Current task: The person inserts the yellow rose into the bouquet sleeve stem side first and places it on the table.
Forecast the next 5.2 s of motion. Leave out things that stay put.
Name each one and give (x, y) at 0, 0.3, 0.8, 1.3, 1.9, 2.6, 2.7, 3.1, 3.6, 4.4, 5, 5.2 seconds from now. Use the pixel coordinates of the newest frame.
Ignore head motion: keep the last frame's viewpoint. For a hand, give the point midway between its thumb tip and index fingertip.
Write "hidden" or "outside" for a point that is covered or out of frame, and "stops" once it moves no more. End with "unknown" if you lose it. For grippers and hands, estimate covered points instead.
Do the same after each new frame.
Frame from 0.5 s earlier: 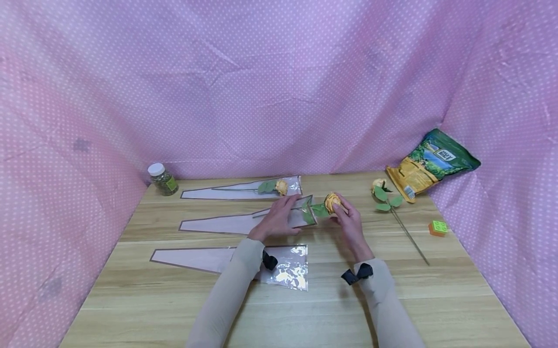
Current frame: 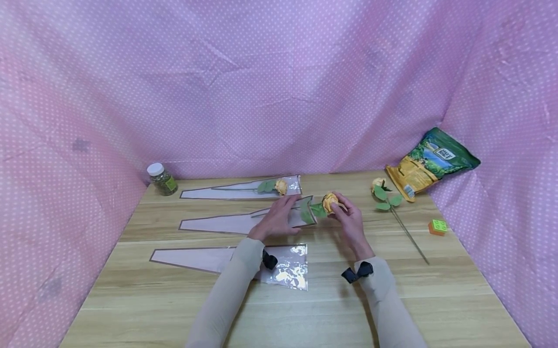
yellow rose: (313, 209) (310, 210) (306, 211) (301, 212) (302, 212) (302, 212) (302, 213) (301, 214) (297, 214) (296, 213) (293, 216) (291, 217)
right hand: (332, 199) (327, 201) (325, 205) (320, 206) (322, 207) (318, 208) (317, 208) (316, 209) (313, 210) (311, 208) (301, 213) (301, 213)

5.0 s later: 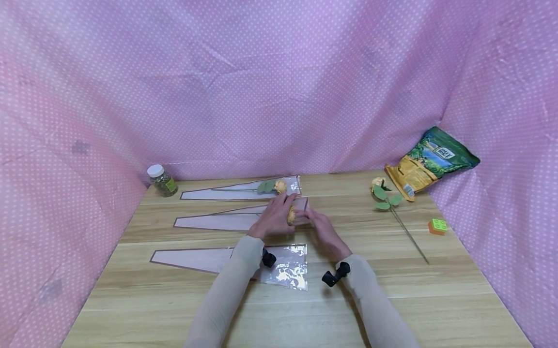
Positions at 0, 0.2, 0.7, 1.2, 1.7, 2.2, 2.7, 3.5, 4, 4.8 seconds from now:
yellow rose: (290, 217) (289, 217) (281, 215) (275, 215) (264, 213) stops
left hand: (294, 213) (292, 213) (284, 212) (282, 213) (280, 214) (272, 214) (263, 228) (272, 266) (275, 268) (279, 262)
right hand: (301, 213) (300, 213) (296, 219) (298, 222) (301, 220) (310, 231) (311, 247) (300, 275) (300, 265) (293, 247)

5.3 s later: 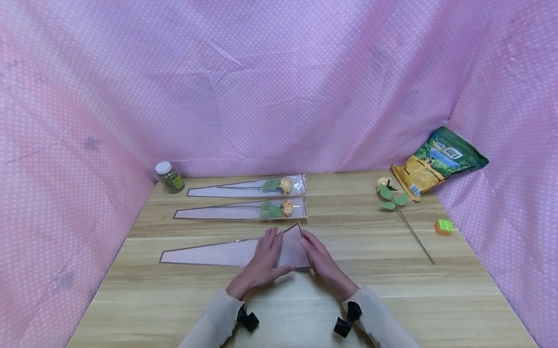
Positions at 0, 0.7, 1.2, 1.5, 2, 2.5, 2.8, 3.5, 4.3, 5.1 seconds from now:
right hand: (299, 236) (297, 231) (295, 230) (295, 231) (293, 237) (290, 238) (291, 238) (292, 237) (304, 247) (304, 250)

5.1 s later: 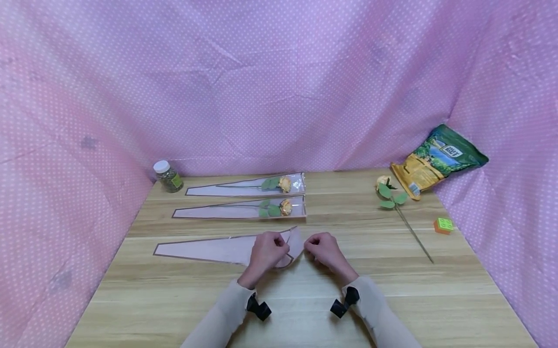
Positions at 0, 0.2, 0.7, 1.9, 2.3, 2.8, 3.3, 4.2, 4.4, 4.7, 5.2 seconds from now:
left hand: (284, 251) (280, 251) (283, 246) (285, 257) (288, 257) (293, 258) (291, 252) (290, 246) (291, 246) stops
right hand: (303, 249) (304, 250) (305, 248) (307, 245) (307, 246) (306, 247) (306, 246) (305, 246) (305, 245) (316, 240) (364, 219)

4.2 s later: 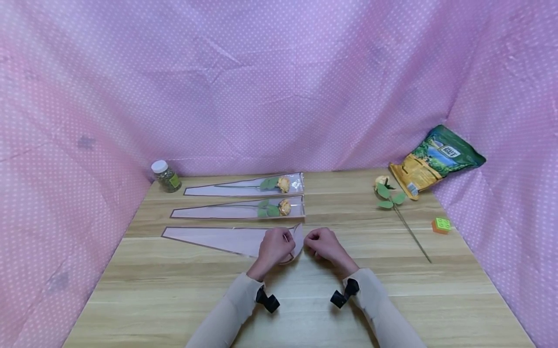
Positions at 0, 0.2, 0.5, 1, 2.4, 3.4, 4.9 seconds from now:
yellow rose: (393, 204) (393, 204) (393, 204) (393, 204) (394, 205) (398, 202) (382, 205)
right hand: (304, 246) (304, 245) (315, 240) (363, 219) (404, 219) (400, 217) (366, 210)

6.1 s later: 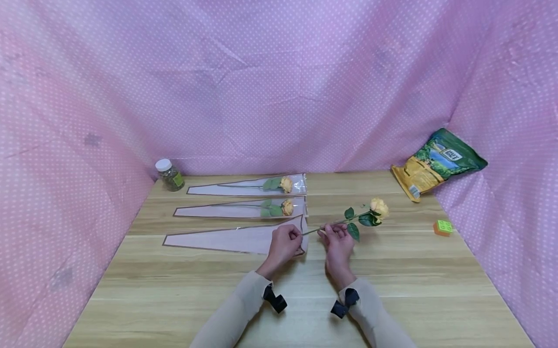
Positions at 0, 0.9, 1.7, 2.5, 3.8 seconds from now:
yellow rose: (349, 220) (339, 225) (340, 224) (343, 224) (321, 230)
right hand: (330, 227) (320, 228) (335, 225) (347, 219) (329, 225)

